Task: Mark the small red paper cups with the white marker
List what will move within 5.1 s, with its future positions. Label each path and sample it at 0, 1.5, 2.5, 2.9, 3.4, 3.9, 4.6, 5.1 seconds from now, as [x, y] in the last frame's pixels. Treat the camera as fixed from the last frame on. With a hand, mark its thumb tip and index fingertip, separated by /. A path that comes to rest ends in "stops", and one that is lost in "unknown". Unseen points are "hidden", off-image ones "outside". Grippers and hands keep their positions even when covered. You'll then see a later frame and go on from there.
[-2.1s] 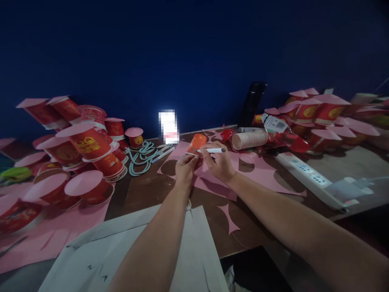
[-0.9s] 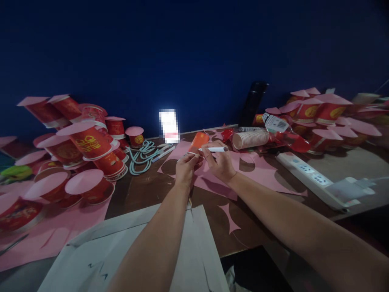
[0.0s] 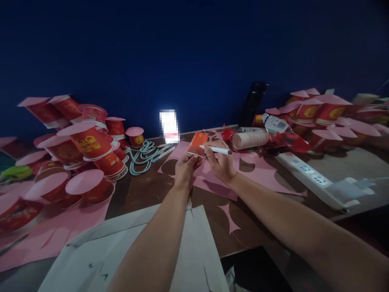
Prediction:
right hand: [206, 149]/[202, 147] [202, 151]/[200, 151] [206, 149]/[202, 147] [205, 150]/[200, 149] [209, 148]/[203, 145] [206, 150]/[201, 146] [205, 150]/[201, 149] [212, 146]/[209, 140]

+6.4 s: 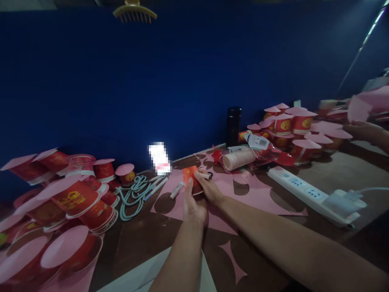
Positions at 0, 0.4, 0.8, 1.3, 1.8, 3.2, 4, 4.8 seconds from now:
white marker: [205, 174] [211, 168] [206, 177] [208, 177] [209, 173] stops
left hand: [192, 178]/[194, 173] [191, 175]/[190, 172] [193, 178]/[194, 177] [185, 176]/[194, 173] stops
right hand: [196, 172]/[194, 172] [206, 169]/[204, 162] [201, 177]/[195, 169] [201, 177]/[195, 170] [202, 174]/[196, 168] [201, 174]/[197, 167] [200, 174]/[196, 169] [200, 175]/[196, 170]

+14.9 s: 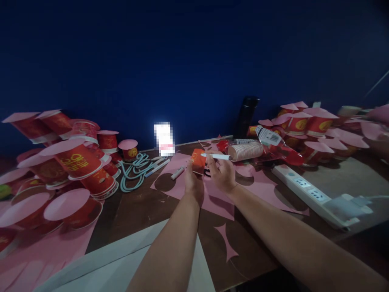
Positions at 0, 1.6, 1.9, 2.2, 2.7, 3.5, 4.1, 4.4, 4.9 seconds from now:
left hand: [191, 160]/[196, 157] [188, 161]/[194, 157] [187, 162]/[193, 158] [186, 160]/[196, 157] [205, 160]/[205, 157] [201, 160]/[199, 158] stops
right hand: [209, 156]/[204, 153] [206, 158]/[203, 154] [212, 155]/[209, 150] [210, 152]/[211, 150] [210, 152]/[209, 151] [215, 152]/[210, 146] [209, 156]/[205, 153] stops

